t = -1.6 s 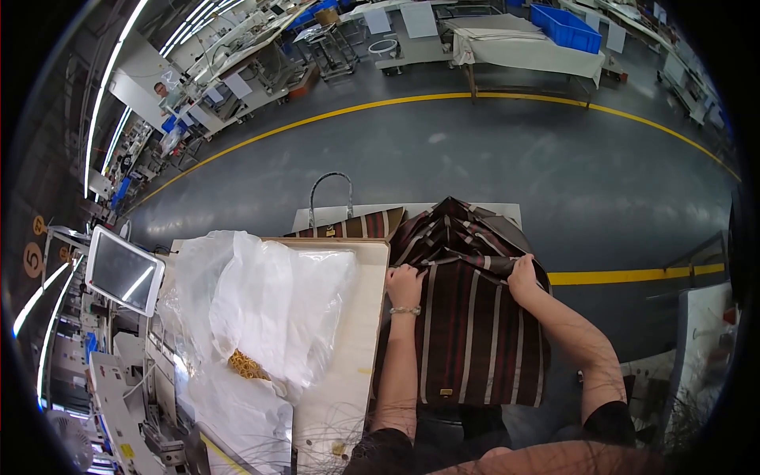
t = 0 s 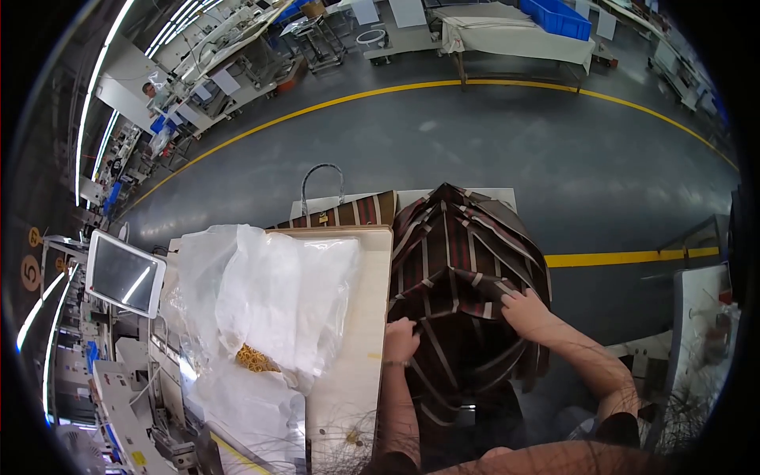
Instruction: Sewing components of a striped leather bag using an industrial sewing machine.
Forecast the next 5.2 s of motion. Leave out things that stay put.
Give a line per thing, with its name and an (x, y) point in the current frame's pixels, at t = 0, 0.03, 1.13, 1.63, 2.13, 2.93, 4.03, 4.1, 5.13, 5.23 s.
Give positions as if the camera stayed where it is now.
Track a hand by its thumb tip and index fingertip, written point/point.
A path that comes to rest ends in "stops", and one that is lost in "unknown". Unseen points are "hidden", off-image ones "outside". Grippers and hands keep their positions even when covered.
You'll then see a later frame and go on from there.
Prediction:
brown striped bag body: (463, 347) (461, 350) (460, 340) (462, 336) (464, 334) (465, 319) (470, 331) (471, 331) (471, 327) (475, 325)
left hand: (421, 330)/(420, 324) (424, 325)/(422, 320) (435, 305)/(433, 304) (426, 294)/(426, 289) (421, 296)/(422, 288) (411, 279)/(413, 274) (407, 333)/(394, 313) (409, 333)/(392, 313) (415, 316)/(406, 299) (409, 304)/(404, 294)
right hand: (518, 320)/(516, 315) (513, 318)/(509, 312) (460, 277)/(462, 272) (464, 312)/(472, 287) (495, 302)/(492, 279) (498, 278)/(485, 271) (525, 306)/(527, 271) (523, 310)/(525, 270) (530, 293)/(534, 273) (532, 288)/(537, 269)

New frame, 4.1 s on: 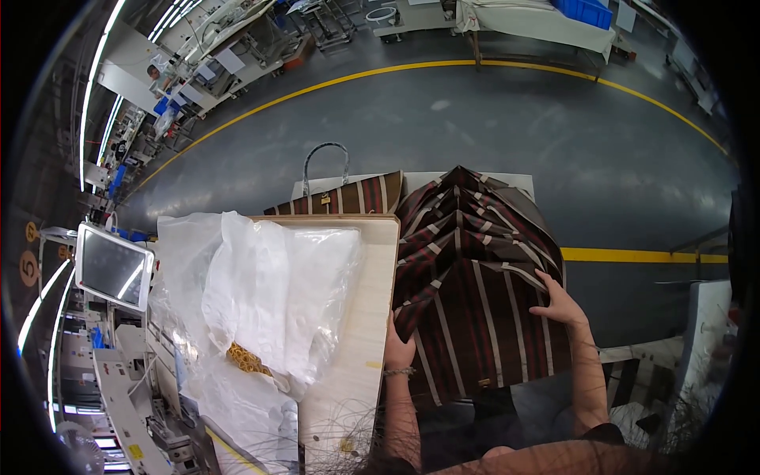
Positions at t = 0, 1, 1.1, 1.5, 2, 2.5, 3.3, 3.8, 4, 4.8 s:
brown striped bag body: (477, 330) (477, 326) (481, 325) (476, 320) (478, 342) (460, 349) (449, 336) (461, 330) (461, 326) (465, 299)
left hand: (411, 329)/(394, 307) (418, 311)/(409, 293) (412, 299)/(407, 288) (393, 295)/(393, 289) (410, 321)/(415, 305) (381, 319)/(385, 304) (376, 314)/(374, 306) (381, 312)/(379, 307) (393, 296)/(390, 293) (401, 242)/(399, 241)
right hand: (533, 311)/(538, 267) (541, 292)/(547, 270) (544, 287)/(550, 267) (553, 278)/(548, 245) (577, 324)/(571, 303) (528, 329)/(524, 324) (492, 342)/(495, 317) (521, 306)/(516, 297) (530, 301)/(526, 298) (521, 245)/(521, 247)

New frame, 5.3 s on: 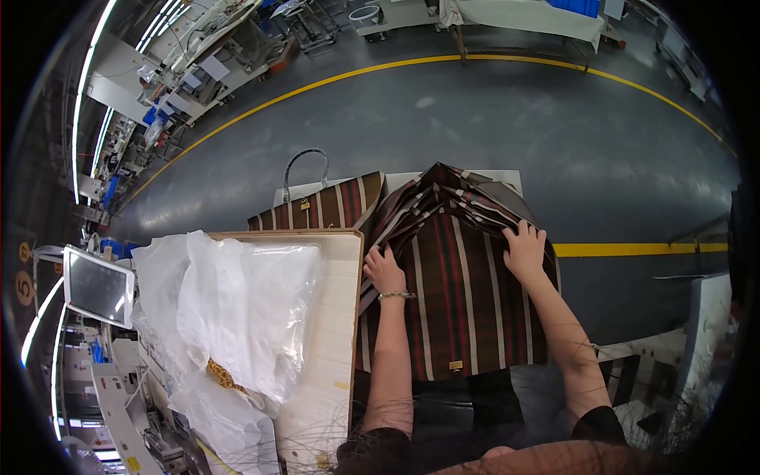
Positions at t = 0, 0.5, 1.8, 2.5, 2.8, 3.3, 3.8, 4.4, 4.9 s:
brown striped bag body: (461, 294) (462, 291) (474, 303) (474, 303) hidden hidden hidden hidden hidden
left hand: (387, 258)/(390, 249) (389, 251)/(392, 238) (535, 406)/(542, 362) outside outside outside outside outside outside
right hand: (516, 249)/(512, 234) (527, 250)/(513, 227) (412, 406)/(408, 394) outside outside outside outside outside/(237, 472) (236, 466)/(221, 468)

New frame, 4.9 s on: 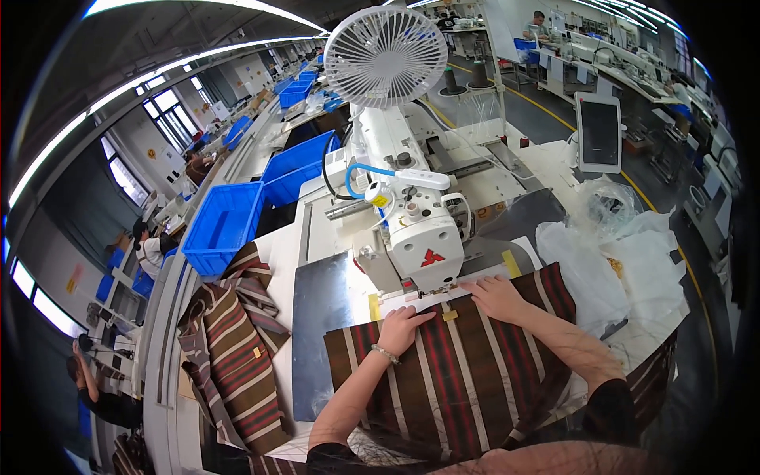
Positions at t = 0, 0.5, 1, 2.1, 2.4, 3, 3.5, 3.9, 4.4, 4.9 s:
left hand: (415, 322)/(432, 311) (401, 319)/(421, 307) (394, 315)/(417, 304) stops
right hand: (477, 298)/(466, 283) (494, 293)/(471, 296) (496, 287)/(473, 288) (501, 285)/(478, 288) stops

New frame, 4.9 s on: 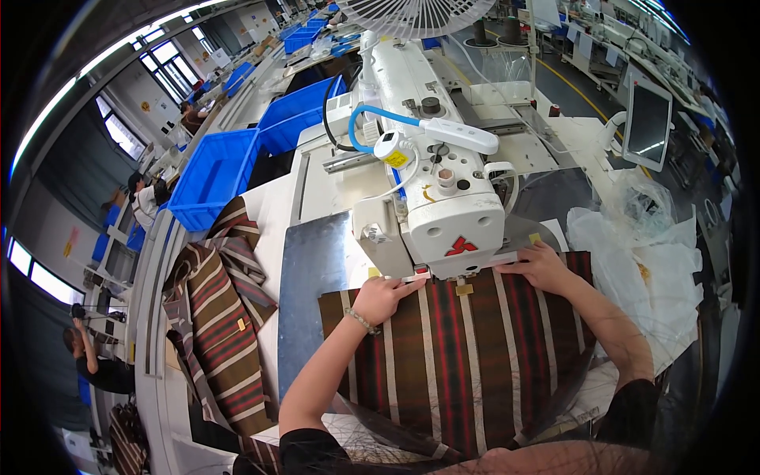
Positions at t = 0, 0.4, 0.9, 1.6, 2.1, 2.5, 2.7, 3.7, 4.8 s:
brown striped bag panel with gold clasp: (463, 351) (469, 345) (478, 342) (478, 337) (479, 335) (480, 337) stops
clear plastic bag of small parts: (644, 204) (644, 204) (641, 205) (639, 207) (640, 215) (636, 216) (642, 216) (647, 225) (647, 225)
white plastic bag of gold hardware: (672, 261) (672, 261) (672, 261) (672, 261) (672, 261) (672, 261) (672, 261) (672, 261) (677, 293)
left hand: (396, 293)/(425, 278) (372, 313)/(392, 298) (427, 346)/(450, 329) (422, 348)/(440, 331) (434, 346)/(457, 330) (438, 352)/(460, 336) (437, 351)/(460, 337) (451, 359)/(478, 347) (454, 357)/(480, 345)
right hand: (526, 269)/(501, 268) (636, 242)/(641, 247) (629, 220)/(628, 219) (627, 206)/(632, 199) (632, 213)/(634, 207) (627, 224)/(628, 213) (639, 213)/(639, 212) (597, 314)/(617, 288) (629, 343)/(644, 314)

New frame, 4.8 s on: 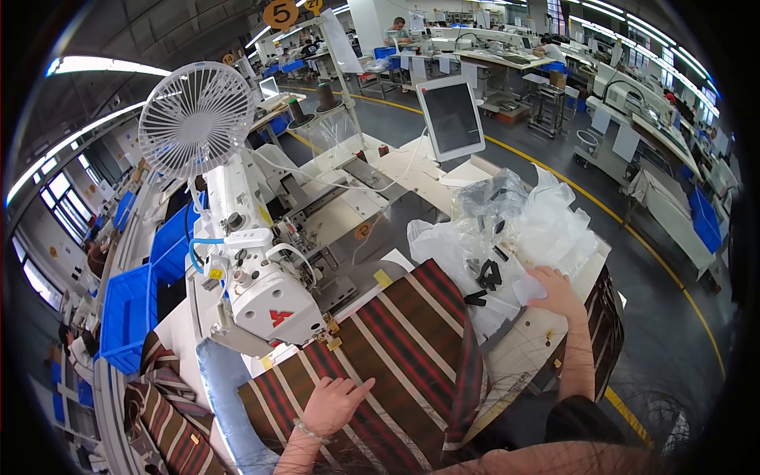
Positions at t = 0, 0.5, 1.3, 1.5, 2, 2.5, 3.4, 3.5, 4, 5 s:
brown striped bag panel with gold clasp: (368, 378) (370, 378) (371, 379) (368, 380) (369, 379) (370, 379) (357, 389) (357, 390) (354, 393) (353, 396)
small green packet: hidden (545, 284) (489, 219) (482, 218) stops
small gold metal piece: hidden hidden hidden hidden hidden hidden hidden (519, 253) (530, 243) (376, 417)
left hand: (356, 400)/(371, 381) (356, 397)/(373, 378) (377, 388)/(402, 367) (372, 391)/(397, 370) (382, 394)/(408, 372) (399, 384)/(403, 353) (383, 424)/(380, 411) (381, 428)/(378, 415) (369, 434)/(365, 426) (376, 443)/(376, 438)
right hand: (532, 303)/(532, 273) (547, 287)/(540, 272) (484, 211)/(485, 205) (493, 242)/(491, 229) (482, 300)/(482, 291) (462, 332)/(463, 327) (521, 256)/(520, 253) (521, 255)/(520, 252) (535, 247)/(531, 242) (385, 416)/(378, 407)

